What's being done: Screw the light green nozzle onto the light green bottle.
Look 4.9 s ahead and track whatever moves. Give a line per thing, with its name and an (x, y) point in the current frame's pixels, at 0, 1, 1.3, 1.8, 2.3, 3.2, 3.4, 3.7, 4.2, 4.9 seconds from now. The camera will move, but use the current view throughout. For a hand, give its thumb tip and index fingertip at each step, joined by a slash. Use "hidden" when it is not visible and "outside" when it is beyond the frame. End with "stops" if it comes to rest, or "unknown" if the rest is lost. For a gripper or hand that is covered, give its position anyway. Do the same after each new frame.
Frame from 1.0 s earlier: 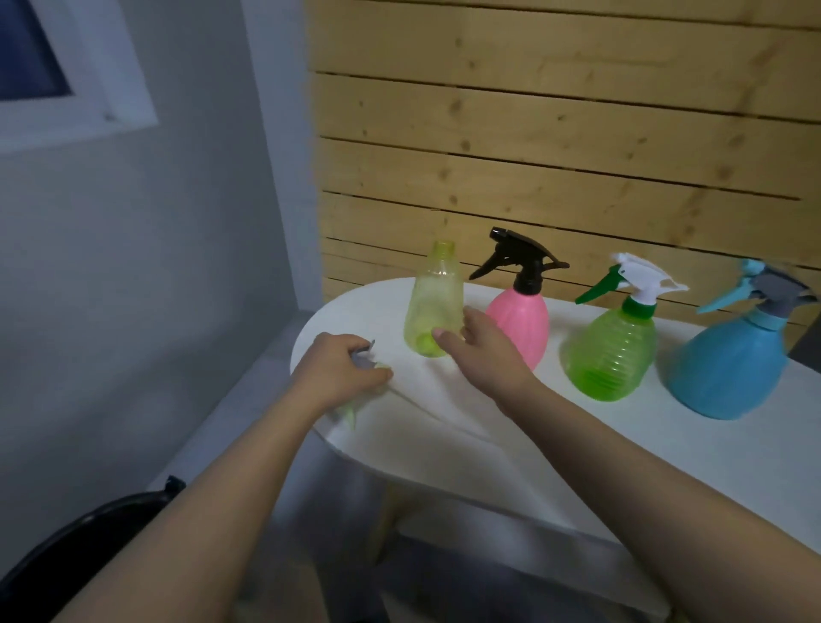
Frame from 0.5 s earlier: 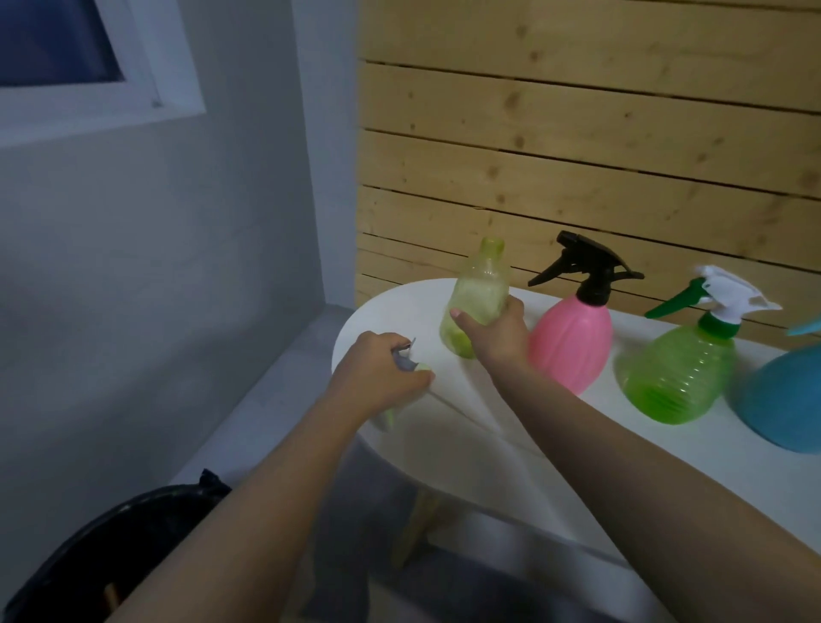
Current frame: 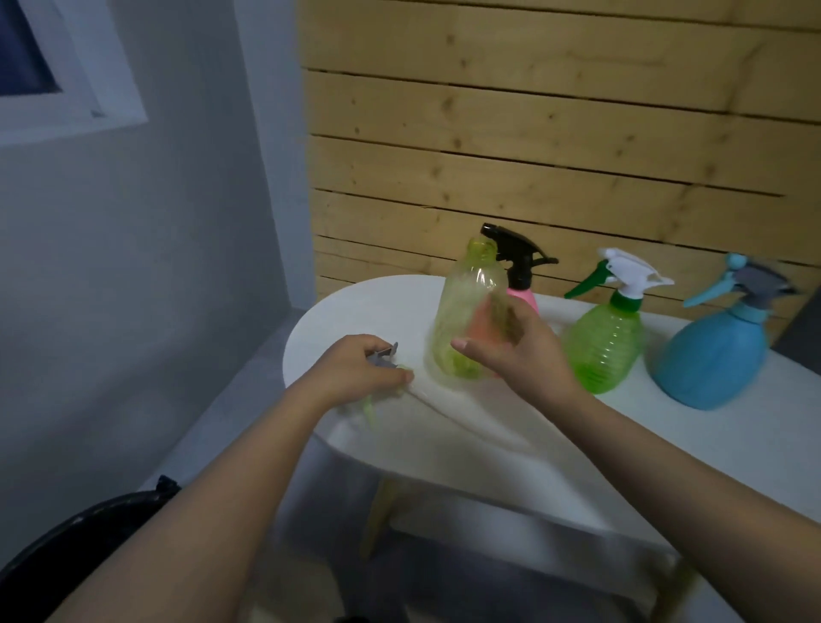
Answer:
light green translucent bottle: (470, 312) (694, 403) (693, 400) (693, 397) (688, 394) (659, 424) (655, 426) (671, 445) (685, 470) (620, 407)
light green and grey spray nozzle: (381, 367) (456, 329) (439, 326) (429, 321) (433, 326) (493, 352) (527, 376) (536, 394) (548, 421) (491, 397)
left hand: (414, 373)/(396, 365) (481, 311)/(476, 303) (470, 313)/(455, 299) (461, 308)/(442, 297) (469, 316)/(443, 292) (536, 358)/(511, 312) (567, 386)/(561, 344) (576, 402)/(585, 371) (597, 443)/(608, 386) (545, 400)/(521, 372)
right hand: (450, 339)/(484, 294) (678, 435)/(696, 367) (680, 429)/(689, 356) (684, 429)/(695, 352) (679, 433)/(687, 353) (655, 440)/(658, 379) (651, 441)/(643, 378) (668, 444)/(645, 395) (686, 447)/(645, 426) (676, 421)/(654, 367)

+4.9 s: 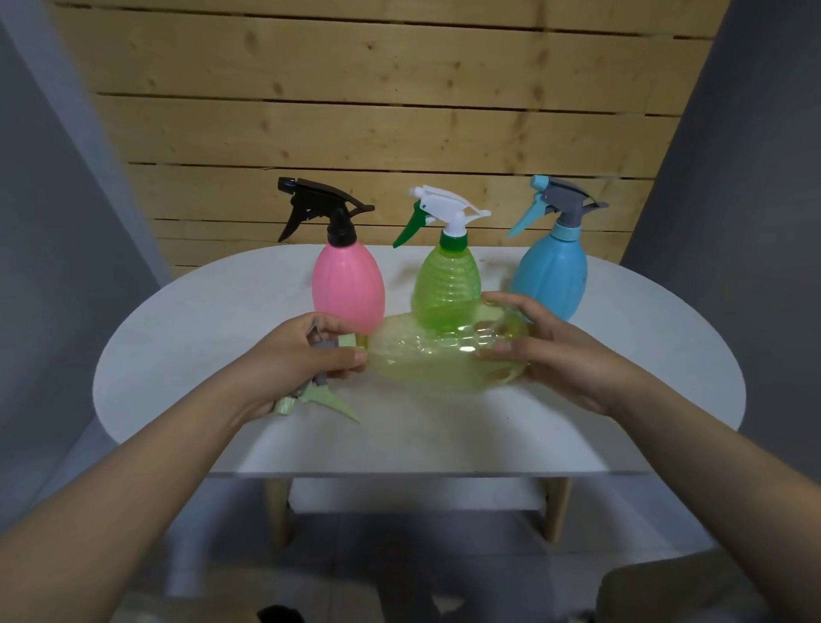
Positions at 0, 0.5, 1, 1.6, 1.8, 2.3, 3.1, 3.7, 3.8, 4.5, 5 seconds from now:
light green translucent bottle: (445, 349) (463, 371) (443, 350) (443, 360) (435, 355) (437, 351) (446, 362) (440, 349) (446, 355) (444, 359) (383, 275)
light green and grey spray nozzle: (318, 369) (334, 386) (313, 372) (312, 376) (307, 371) (310, 369) (313, 375) (310, 367) (313, 371) (309, 361) (256, 171)
left hand: (368, 360)/(355, 334) (382, 385)/(372, 353) (366, 365)/(354, 338) (361, 372)/(354, 345) (359, 366)/(351, 342) (363, 368)/(356, 339) (367, 371)/(355, 341) (367, 365)/(353, 336) (373, 368)/(356, 340) (361, 348)/(363, 316) (357, 292)/(372, 276)
right hand: (489, 353)/(476, 303) (500, 315)/(483, 384) (509, 330)/(481, 325) (494, 333)/(477, 355) (490, 342)/(467, 345) (498, 348)/(478, 310) (503, 320)/(470, 350) (500, 334)/(473, 317) (495, 329)/(473, 340) (495, 324)/(465, 341) (437, 295)/(408, 277)

